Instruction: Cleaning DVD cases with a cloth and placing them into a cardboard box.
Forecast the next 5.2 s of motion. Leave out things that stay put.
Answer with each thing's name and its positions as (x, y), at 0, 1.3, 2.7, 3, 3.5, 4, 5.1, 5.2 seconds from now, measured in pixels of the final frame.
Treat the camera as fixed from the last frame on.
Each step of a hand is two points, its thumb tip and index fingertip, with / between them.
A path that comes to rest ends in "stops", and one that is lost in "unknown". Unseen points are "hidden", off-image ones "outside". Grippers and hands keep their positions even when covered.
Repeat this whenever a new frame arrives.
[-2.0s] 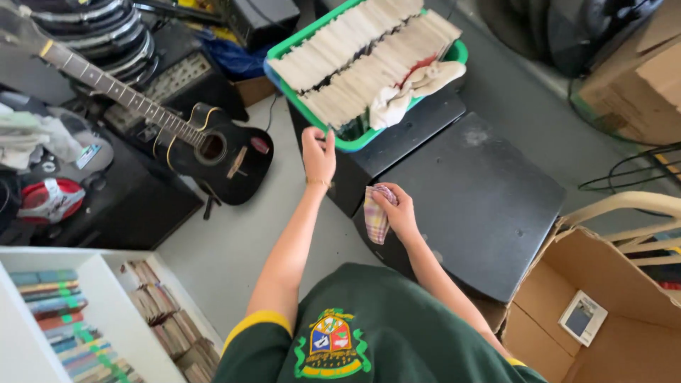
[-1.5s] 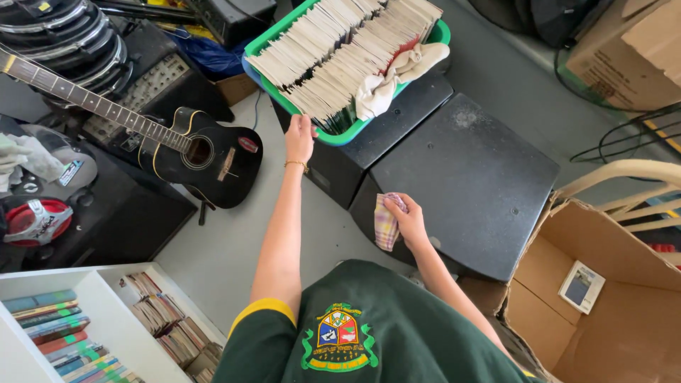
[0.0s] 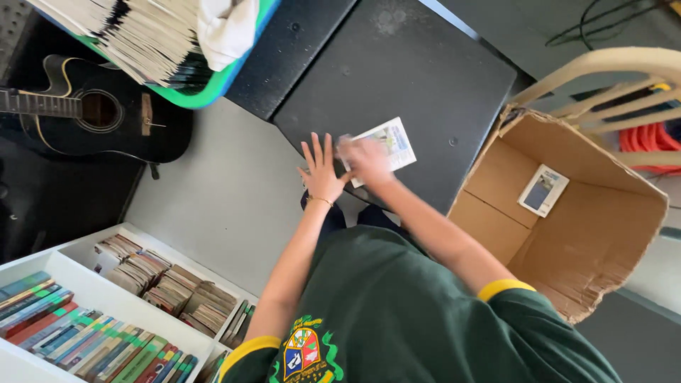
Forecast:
pink plaid cloth: (349, 152) (429, 86) (401, 136) (438, 126) (473, 115) (389, 109) (437, 190) (444, 192)
black and white case with green sticker: (381, 150) (383, 148) (385, 140) (390, 136) (388, 125) (379, 146) (380, 139) (378, 138)
left hand: (357, 176)/(330, 136) (374, 192)/(370, 186) (366, 182)/(373, 168) (375, 157)/(353, 132) (380, 152)/(382, 150) (378, 201)/(386, 181) (382, 140)/(401, 101) (387, 142)/(390, 96)
right hand: (337, 173)/(342, 150) (424, 91)/(432, 71) (399, 137)/(397, 137) (434, 128)/(443, 112) (475, 115)/(491, 100) (388, 115)/(386, 115) (437, 184)/(451, 175) (444, 185)/(459, 177)

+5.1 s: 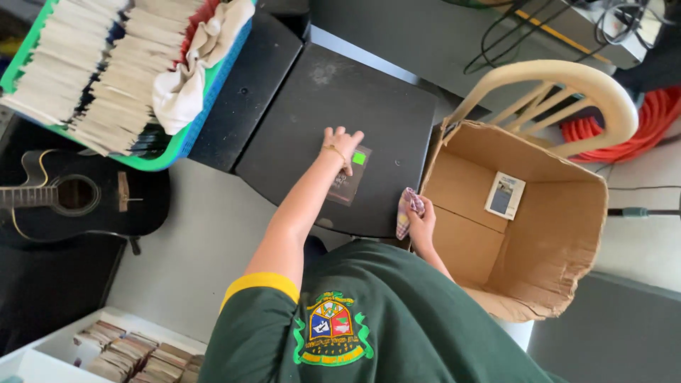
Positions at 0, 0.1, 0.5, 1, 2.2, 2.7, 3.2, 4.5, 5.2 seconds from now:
pink plaid cloth: (408, 211) (414, 211) (367, 158) (366, 133) (378, 158) (357, 148) (347, 155) (454, 264) (437, 250)
black and white case with green sticker: (347, 176) (346, 175) (334, 188) (325, 199) (383, 177) (333, 179) (303, 185) (531, 230) (510, 226)
left hand: (349, 176)/(358, 140) (353, 176)/(347, 137) (329, 191)/(310, 200) (325, 212)/(305, 217) (367, 178)/(371, 168) (327, 177)/(327, 165) (312, 175)/(302, 150) (440, 232)/(425, 203) (446, 232)/(442, 225)
right hand: (406, 205)/(417, 195) (413, 205)/(424, 195) (371, 167)/(368, 156) (369, 144)/(369, 135) (380, 166)/(375, 149) (363, 162)/(355, 143) (353, 173)/(346, 148) (465, 245)/(470, 248) (447, 242)/(447, 246)

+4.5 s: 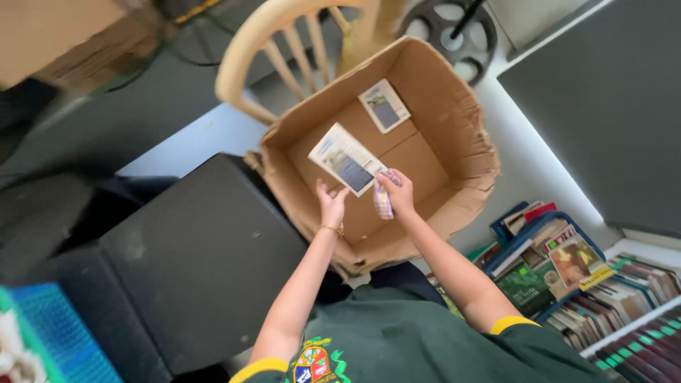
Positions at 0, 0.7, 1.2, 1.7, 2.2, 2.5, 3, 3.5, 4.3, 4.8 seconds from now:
pink plaid cloth: (383, 198) (397, 164) (398, 160) (390, 167) (218, 316) outside outside outside (270, 265) (187, 329)
black and white case with green sticker: (347, 159) (397, 102) (387, 95) stops
left hand: (349, 188)/(318, 181) (382, 149)/(374, 147) (378, 145)/(368, 148) (389, 172)/(383, 168) (223, 334)/(219, 329) outside outside outside (256, 316)/(239, 301) (267, 316)/(244, 302)
right hand: (371, 177)/(380, 170) (395, 149)/(400, 149) (401, 144)/(408, 150) (390, 155)/(395, 149) (220, 313)/(208, 296) outside outside outside (251, 269)/(255, 251) (187, 329)/(182, 334)

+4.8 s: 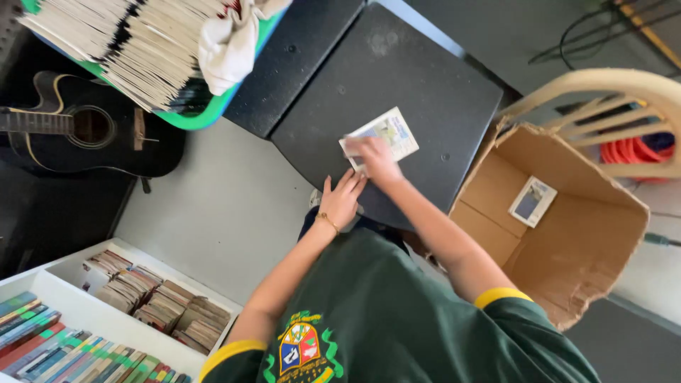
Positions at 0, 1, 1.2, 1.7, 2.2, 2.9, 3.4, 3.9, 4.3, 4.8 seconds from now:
pink plaid cloth: (356, 148) (400, 149) (448, 134) (442, 197) (354, 142) (427, 154) (333, 167) (319, 159) (417, 142) (416, 187)
black and white case with green sticker: (380, 139) (377, 142) (374, 147) (385, 152) (361, 166) (361, 164) (354, 155) (356, 153) (349, 161) (357, 154)
left hand: (355, 200)/(365, 177) (354, 196)/(367, 175) (366, 172)/(381, 157) (379, 142)/(358, 128) (344, 171)/(321, 165) (339, 157)/(328, 157) (340, 192)/(341, 196) (338, 194)/(341, 194) (369, 211)/(373, 193) (356, 158)/(356, 126)
right hand: (358, 148)/(349, 144) (400, 155)/(401, 154) (448, 132)/(457, 118) (443, 192)/(454, 183) (357, 148)/(351, 143) (426, 155)/(437, 144) (339, 176)/(333, 168) (326, 164)/(320, 161) (418, 141)/(429, 127) (416, 182)/(429, 173)

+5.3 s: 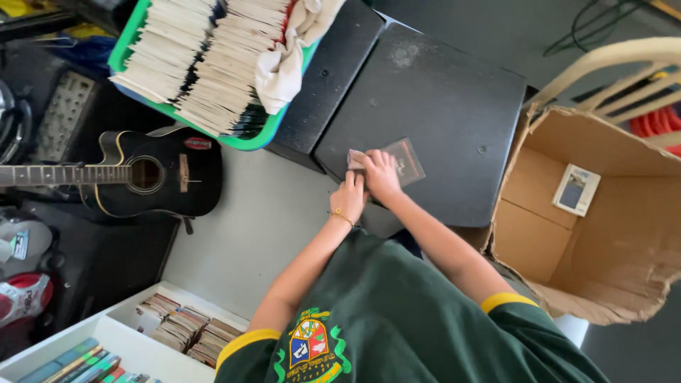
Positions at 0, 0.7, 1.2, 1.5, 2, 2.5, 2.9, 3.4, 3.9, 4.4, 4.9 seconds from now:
pink plaid cloth: (358, 161) (437, 183) (420, 162) (410, 142) (392, 129) (359, 157) (369, 150) (411, 126) (456, 194) (506, 261) (499, 240)
black and white case with green sticker: (392, 167) (389, 177) (395, 189) (367, 153) (334, 146) (353, 141) (338, 145) (354, 153) (432, 158) (528, 230) (520, 225)
left hand: (367, 195)/(360, 177) (375, 191)/(372, 158) (395, 179)/(402, 166) (344, 159)/(355, 155) (321, 146)/(321, 133) (344, 151)/(339, 137) (326, 149)/(324, 154) (347, 156)/(333, 154) (440, 172)/(410, 144) (501, 252)/(509, 244) (482, 247)/(485, 241)
right hand: (363, 171)/(360, 161) (436, 188)/(443, 172) (421, 178)/(422, 151) (418, 151)/(414, 131) (402, 146)/(393, 123) (379, 165)/(361, 152) (380, 156)/(374, 133) (416, 139)/(418, 118) (459, 192)/(457, 179) (521, 249)/(520, 253) (515, 236)/(507, 239)

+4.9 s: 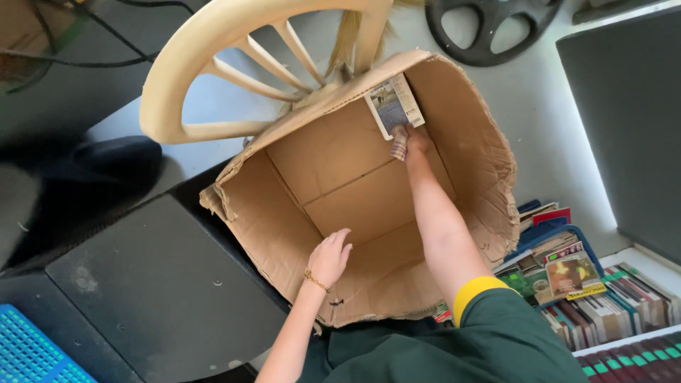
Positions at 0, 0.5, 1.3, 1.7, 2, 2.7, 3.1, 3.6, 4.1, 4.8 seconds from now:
pink plaid cloth: (399, 143) (398, 127) outside outside outside outside (175, 328) (135, 355) (99, 343) (175, 362)
black and white case with green sticker: (395, 106) (384, 91) (329, 87) stops
blue and white case: hidden hidden hidden hidden hidden outside (147, 352) (172, 320) (185, 314) (164, 330)
left hand: (349, 247)/(349, 230) (344, 252)/(344, 234) outside outside outside outside (133, 334)/(145, 325) (203, 334)/(192, 335) (203, 334)/(200, 331) (204, 343)/(160, 346)
right hand: (405, 121)/(407, 126) (405, 101)/(408, 112) outside outside outside outside (152, 327)/(151, 314) (140, 348)/(133, 359) (108, 339)/(97, 347) (184, 356)/(169, 370)

